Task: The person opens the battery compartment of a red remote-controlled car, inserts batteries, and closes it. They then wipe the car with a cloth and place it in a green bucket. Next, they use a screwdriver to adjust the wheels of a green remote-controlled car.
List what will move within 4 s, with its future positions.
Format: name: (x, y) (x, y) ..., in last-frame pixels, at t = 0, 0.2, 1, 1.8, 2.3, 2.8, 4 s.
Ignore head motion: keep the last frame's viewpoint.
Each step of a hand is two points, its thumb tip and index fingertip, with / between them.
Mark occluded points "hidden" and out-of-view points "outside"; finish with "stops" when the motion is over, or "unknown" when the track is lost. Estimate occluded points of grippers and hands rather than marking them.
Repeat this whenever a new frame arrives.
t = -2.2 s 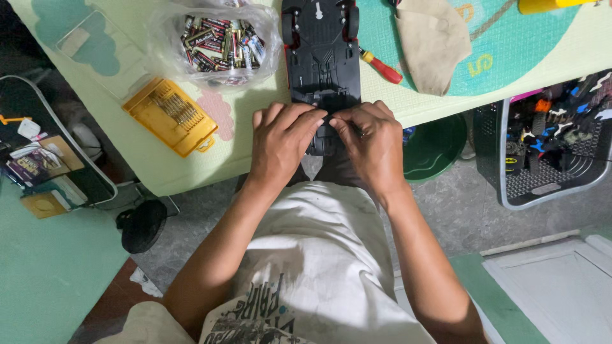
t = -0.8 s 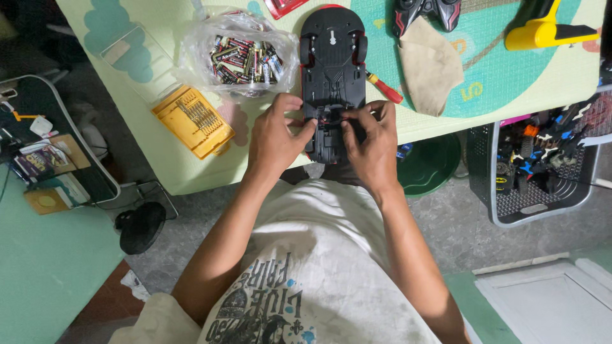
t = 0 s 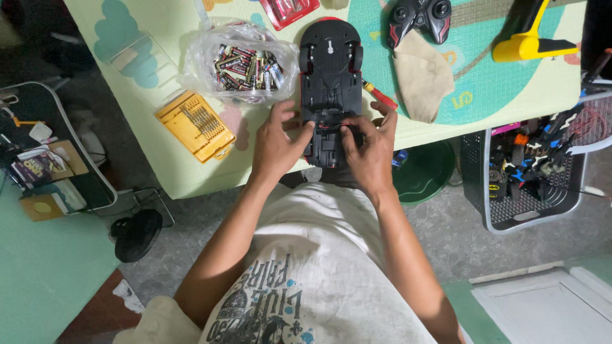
red remote-controlled car with black underside: (331, 90) (335, 88) (507, 168) (344, 88) (333, 87) stops
left hand: (310, 125)/(295, 107) (317, 121)/(304, 98) (446, 224)/(493, 213) (318, 122)/(312, 93) (312, 118)/(299, 96) (318, 125)/(317, 112) (318, 127)/(312, 120)
right hand: (345, 130)/(347, 122) (345, 131)/(347, 125) (430, 157)/(426, 125) (344, 129)/(344, 123) (337, 122)/(339, 115) (331, 122)/(336, 116) (326, 128)/(327, 120)

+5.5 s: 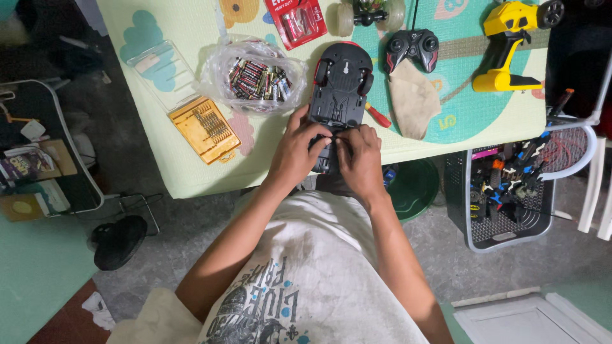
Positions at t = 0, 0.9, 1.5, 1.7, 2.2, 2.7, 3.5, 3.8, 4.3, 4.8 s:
blue battery pack: hidden hidden hidden hidden hidden hidden hidden (363, 152) (353, 139) (327, 132)
left hand: (327, 141)/(325, 133) (322, 138)/(326, 131) (319, 138)/(323, 132) (323, 139)/(323, 133) (324, 137)/(324, 131) (325, 136)/(322, 129) (323, 139)/(317, 129) (315, 134)/(313, 126) stops
right hand: (338, 141)/(340, 136) (335, 138)/(338, 136) (333, 141)/(338, 136) (332, 140)/(337, 135) (332, 138)/(332, 130) (332, 134)/(333, 130) (353, 136)/(348, 132) (376, 146)/(385, 126) (358, 149)/(364, 132) (339, 138)/(340, 128)

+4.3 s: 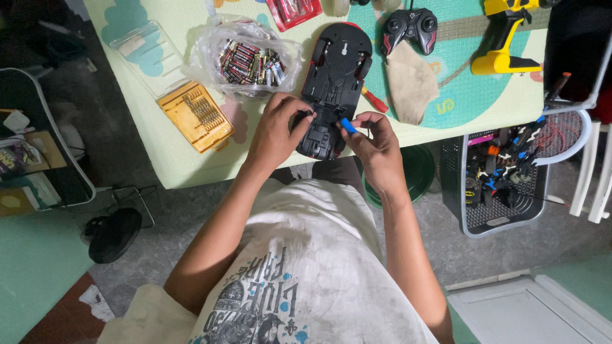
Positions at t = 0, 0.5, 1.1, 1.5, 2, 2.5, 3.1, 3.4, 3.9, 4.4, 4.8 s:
blue battery pack: (348, 126) (322, 120) (323, 125) (320, 124) (318, 124) (316, 124) (319, 128) stops
left hand: (309, 118)/(306, 110) (311, 119)/(310, 111) (317, 120)/(316, 115) (315, 118)/(317, 113) (313, 121)/(317, 113) (311, 119)/(316, 112) (318, 123)/(319, 115) stops
right hand: (354, 137)/(359, 119) (334, 126)/(334, 115) (334, 128)/(342, 120) (331, 124)/(332, 115) (326, 125)/(330, 116) (329, 124)/(329, 116) (327, 124)/(330, 116) stops

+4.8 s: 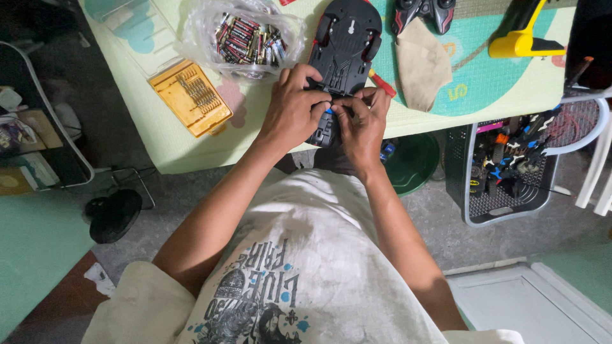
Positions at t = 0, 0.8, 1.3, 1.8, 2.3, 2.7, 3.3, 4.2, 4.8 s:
left hand: (326, 108)/(328, 101) (326, 107)/(327, 101) (324, 106)/(322, 99) (324, 105)/(317, 98) (314, 104)/(310, 96) (313, 106)/(312, 98) (317, 107)/(312, 99) (324, 105)/(300, 89) (328, 104)/(304, 84)
right hand: (334, 111)/(340, 105) (336, 110)/(340, 102) (341, 101)/(343, 90) (339, 107)/(341, 99) (339, 115)/(340, 103) (338, 119)/(341, 108) (342, 120)/(346, 112) (344, 110)/(362, 91) (347, 108)/(353, 96)

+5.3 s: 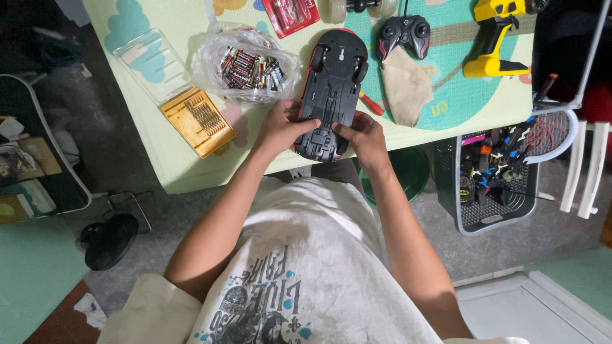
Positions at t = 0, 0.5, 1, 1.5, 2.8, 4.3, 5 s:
red remote-controlled car with black underside: (331, 94) (332, 93) (332, 90) (333, 92) (336, 85) (328, 97) (309, 95)
left hand: (319, 122)/(302, 103) (314, 127)/(297, 103) (315, 130)/(300, 102) (319, 134)/(301, 102) (319, 149)/(318, 128) (331, 138)/(317, 103) (323, 134)/(296, 87)
right hand: (336, 127)/(341, 116) (337, 134)/(355, 107) (333, 131)/(337, 116) (335, 130)/(342, 122) (336, 129)/(343, 123) (343, 137)/(352, 113) (358, 102)/(357, 93)

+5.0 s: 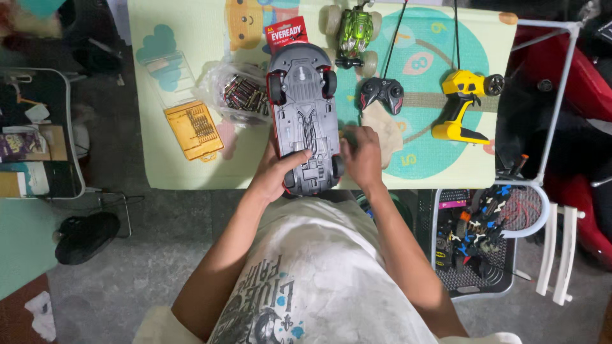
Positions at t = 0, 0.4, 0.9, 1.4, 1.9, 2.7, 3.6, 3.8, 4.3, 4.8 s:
red remote-controlled car with black underside: (304, 119) (295, 112) (312, 105) (320, 111) (307, 108) (315, 109) (314, 109) (315, 109) (332, 97) (323, 97)
red and yellow screwdriver: hidden hidden (414, 154) (362, 213) (404, 194) (404, 190) (398, 188) (397, 188) (391, 180) (389, 176)
left hand: (311, 154)/(295, 113) (310, 157)/(292, 115) (299, 149)/(308, 116) (312, 163)/(297, 115) (327, 163)/(315, 121) (345, 174)/(302, 117) (348, 175)/(294, 118) (349, 175)/(297, 118) (353, 179)/(302, 124) (350, 176)/(299, 125)
right hand: (348, 139)/(348, 130) (343, 139)/(344, 120) (413, 161)/(406, 137) (337, 208)/(331, 180) (386, 207)/(383, 172) (403, 196)/(392, 171) (398, 199)/(384, 169) (397, 201)/(380, 173) (393, 197)/(388, 171) (391, 189)/(402, 175)

